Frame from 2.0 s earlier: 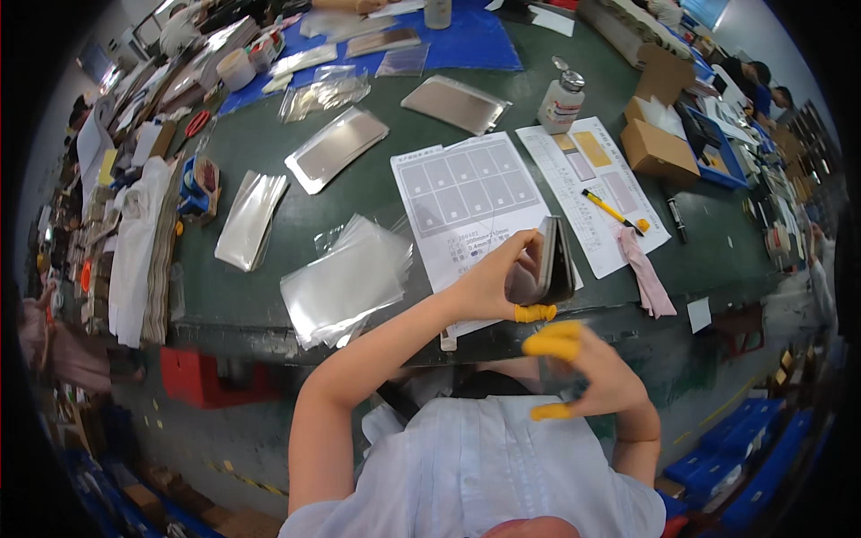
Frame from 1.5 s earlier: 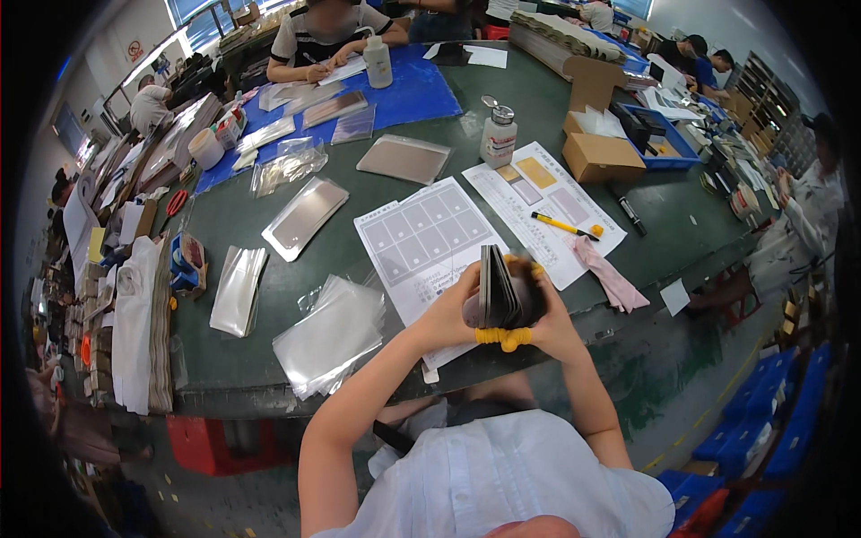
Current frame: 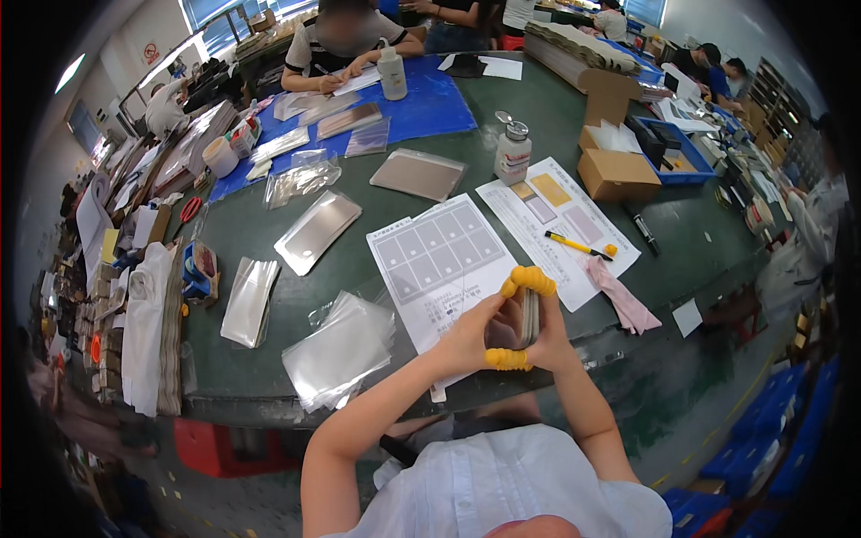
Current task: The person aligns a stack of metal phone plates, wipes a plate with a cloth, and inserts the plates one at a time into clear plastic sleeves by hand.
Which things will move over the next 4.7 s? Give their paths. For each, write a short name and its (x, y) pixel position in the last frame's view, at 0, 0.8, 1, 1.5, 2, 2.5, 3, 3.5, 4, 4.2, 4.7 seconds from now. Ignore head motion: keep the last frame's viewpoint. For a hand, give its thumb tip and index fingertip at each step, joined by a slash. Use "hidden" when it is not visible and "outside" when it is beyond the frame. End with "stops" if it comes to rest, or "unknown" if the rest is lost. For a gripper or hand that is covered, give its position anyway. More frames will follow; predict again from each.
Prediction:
stack of metal phone plates: (517, 317) (474, 369) (466, 406) (459, 371) (463, 350) (462, 350) (464, 350) (466, 349) stops
clear plastic sleeve: hidden hidden hidden hidden hidden hidden hidden hidden (343, 354) (345, 351) (343, 328)
left hand: (515, 357)/(512, 293) (452, 384)/(502, 389) (470, 373)/(506, 405) (386, 359)/(408, 354) (339, 387)/(342, 365) (366, 385)/(359, 364) (408, 390)/(398, 356) (350, 384)/(350, 361) (323, 337)/(328, 316) (320, 330)/(323, 314) (306, 300)/(305, 278)
right hand: (489, 354)/(515, 277) (529, 340)/(485, 285) (497, 363)/(456, 358) (500, 363)/(467, 328) (501, 362)/(485, 323) (498, 364)/(470, 313) (500, 360)/(473, 314) (508, 370)/(472, 314) (523, 347)/(514, 287) (522, 338)/(517, 296) (527, 306)/(522, 278)

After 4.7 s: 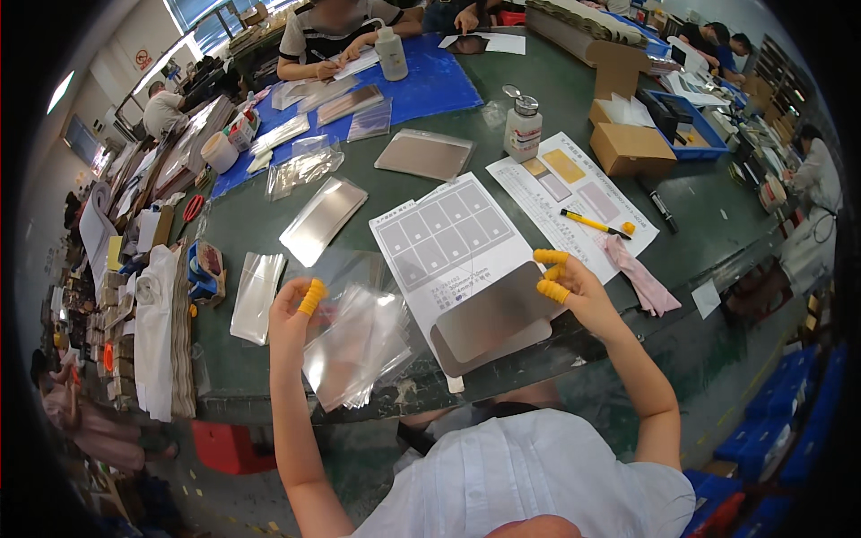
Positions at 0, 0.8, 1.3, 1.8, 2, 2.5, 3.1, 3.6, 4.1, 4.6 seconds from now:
metal phone plate: (495, 312) (480, 288) (492, 271) (478, 262) (469, 268) (490, 274) (449, 302) (406, 349) (448, 260) (432, 264)
clear plastic sleeve: (352, 323) (361, 324) (358, 310) (378, 329) (371, 319) (388, 338) (395, 343) (396, 351) (441, 264) (427, 265)
left hand: (312, 296)/(310, 274) (325, 287)/(328, 268) (313, 286)/(310, 269) (367, 303)/(363, 282) (375, 301)/(377, 286) (395, 333)/(394, 316) (405, 343)/(417, 332) (402, 326)/(424, 322) (370, 309)/(372, 281) (363, 299)/(329, 262)
right hand: (542, 290)/(536, 261) (541, 272)/(548, 237) (563, 259)/(576, 231) (556, 262)/(570, 229) (549, 269)/(564, 235) (579, 272)/(599, 240) (531, 286)/(540, 250) (465, 322)/(458, 294) (519, 260)/(534, 228) (533, 292)/(547, 250)

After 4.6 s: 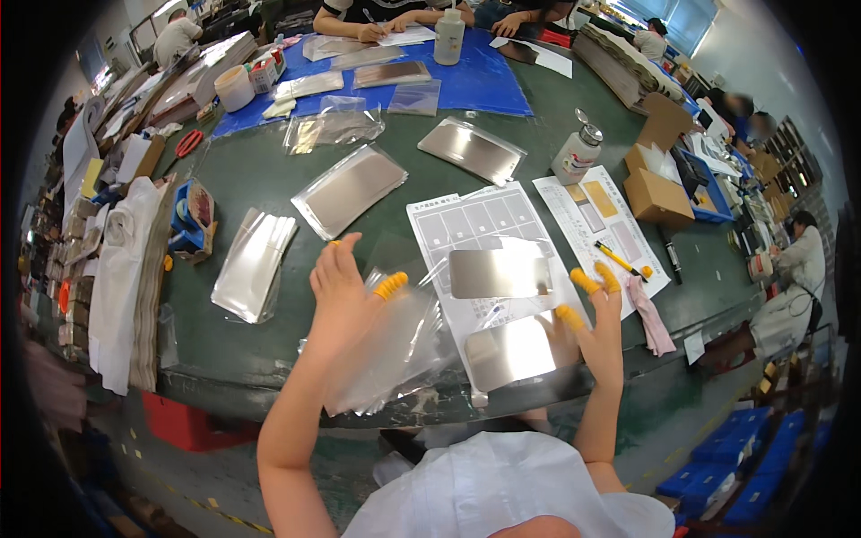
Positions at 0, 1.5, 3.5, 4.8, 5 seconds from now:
metal phone plate: hidden (581, 295) (520, 271) (503, 261) (503, 261)
clear plastic sleeve: hidden (428, 356) (513, 273) (500, 261) (500, 261)
left hand: (384, 288)/(355, 238) (436, 341)/(438, 321) (414, 310)/(419, 282) (420, 310)/(422, 289) (428, 319)/(438, 288)
right hand: (564, 315)/(585, 278) (643, 304)/(654, 281) (581, 276)/(584, 259) (591, 324)/(595, 305) (580, 321)/(583, 302)

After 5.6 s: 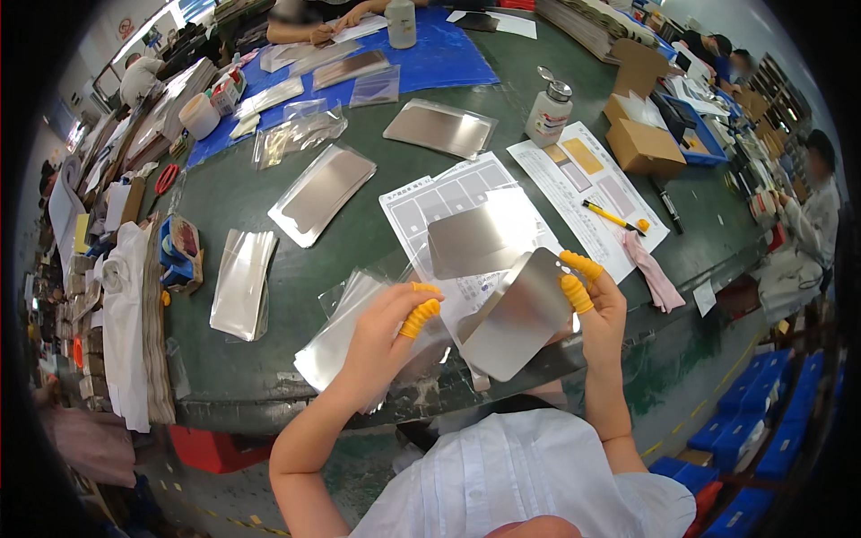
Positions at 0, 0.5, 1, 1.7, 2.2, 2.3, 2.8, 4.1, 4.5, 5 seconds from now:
metal phone plate: (521, 315) (521, 344) (560, 339) (593, 315) (597, 321) (599, 321) (602, 316) (596, 297) (599, 301) (603, 301)
clear plastic sleeve: (410, 343) (481, 408) (540, 411) (594, 363) (601, 357) (603, 356) (610, 352) (606, 367) (611, 364) (616, 361)
pink cloth: (654, 273) (654, 273) (654, 273) (636, 196) (559, 92) (563, 94) (596, 139) (613, 325) (612, 321) (614, 318)
left hand: (421, 324)/(436, 298) (496, 376)/(497, 348) (540, 388)/(543, 356) (588, 360)/(579, 321) (592, 367)/(583, 318) (593, 367)/(585, 317) (596, 362)/(586, 316) (594, 354)/(578, 307) (596, 352)/(581, 302) (600, 350)/(587, 302)
right hand: (567, 281)/(567, 256) (561, 294)/(557, 268) (611, 278)/(622, 252) (634, 200)/(634, 188) (567, 92)/(554, 90) (568, 94)/(553, 93) (598, 112)/(585, 90) (615, 332)/(609, 320) stops

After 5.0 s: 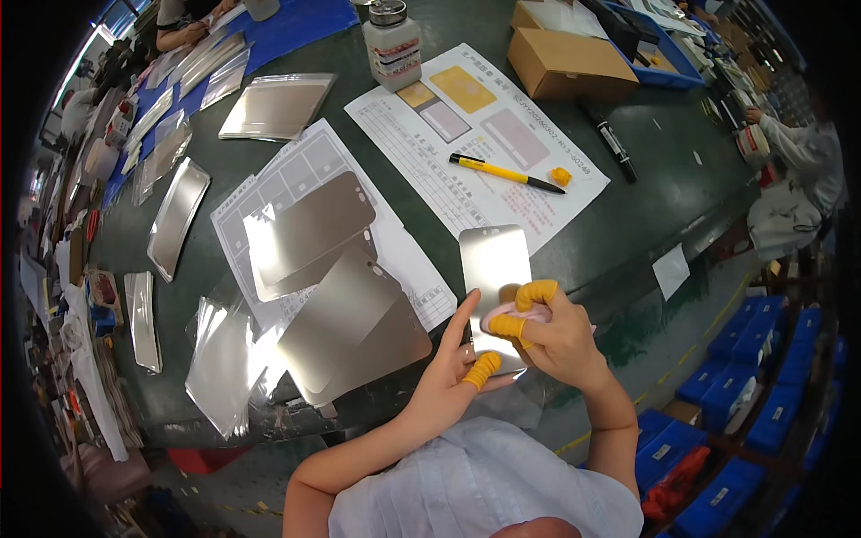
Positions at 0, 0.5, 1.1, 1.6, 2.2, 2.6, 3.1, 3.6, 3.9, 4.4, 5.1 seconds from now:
pink cloth: (518, 316) (512, 313) (517, 316) (514, 317) (516, 318) (519, 306) (512, 317) (544, 308) (567, 302) (522, 323) (577, 303)
right hand: (519, 330)/(496, 322) (523, 326)/(498, 320) (519, 330)/(506, 325) (516, 329)/(501, 324) (519, 332)/(513, 329) (526, 325)/(505, 315) (518, 330)/(494, 325) (550, 323)/(534, 316) (570, 318)/(553, 308) (527, 334)/(511, 330) (585, 320)/(567, 306)

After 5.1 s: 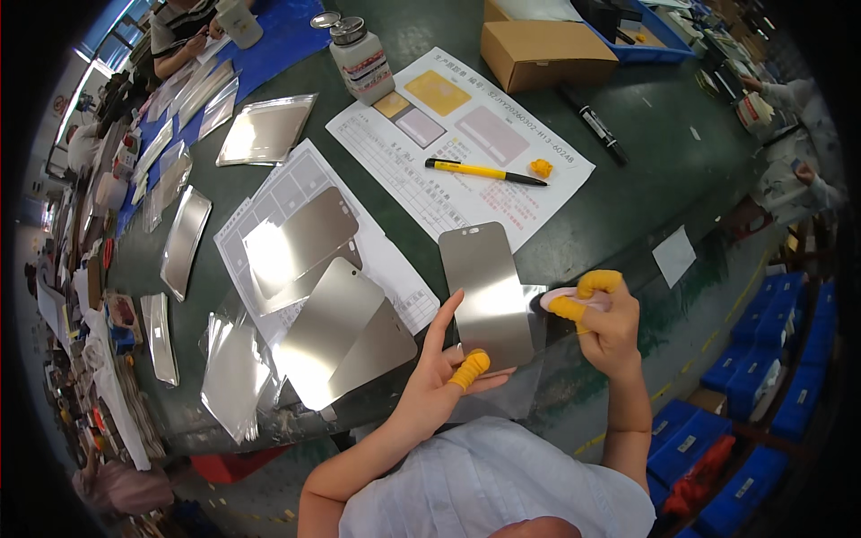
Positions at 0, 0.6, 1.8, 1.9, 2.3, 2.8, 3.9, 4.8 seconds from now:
metal phone plate: (487, 296) (485, 296) (493, 301) (493, 304) (497, 303) (481, 333) (486, 306) (484, 302)
clear plastic sleeve: (511, 374) (508, 377) (516, 377) (516, 377) (511, 384) (486, 395) (509, 355) (508, 376)
pink cloth: (572, 299) (549, 322) (589, 232) (574, 219) (601, 250) (601, 250) (582, 219) (532, 304)
left hand: (485, 362)/(459, 297) (481, 363)/(467, 302) (479, 376)/(470, 306) (481, 377)/(467, 308) (481, 386)/(450, 307) (451, 402)/(450, 336) (482, 362)/(458, 309) (482, 365)/(467, 306)
right hand: (582, 315)/(560, 302) (559, 337)/(534, 328) (591, 253)/(594, 222) (573, 244)/(590, 198) (525, 392)/(535, 240) (514, 302)/(506, 246) (564, 215)/(572, 191) (532, 322)/(527, 300)

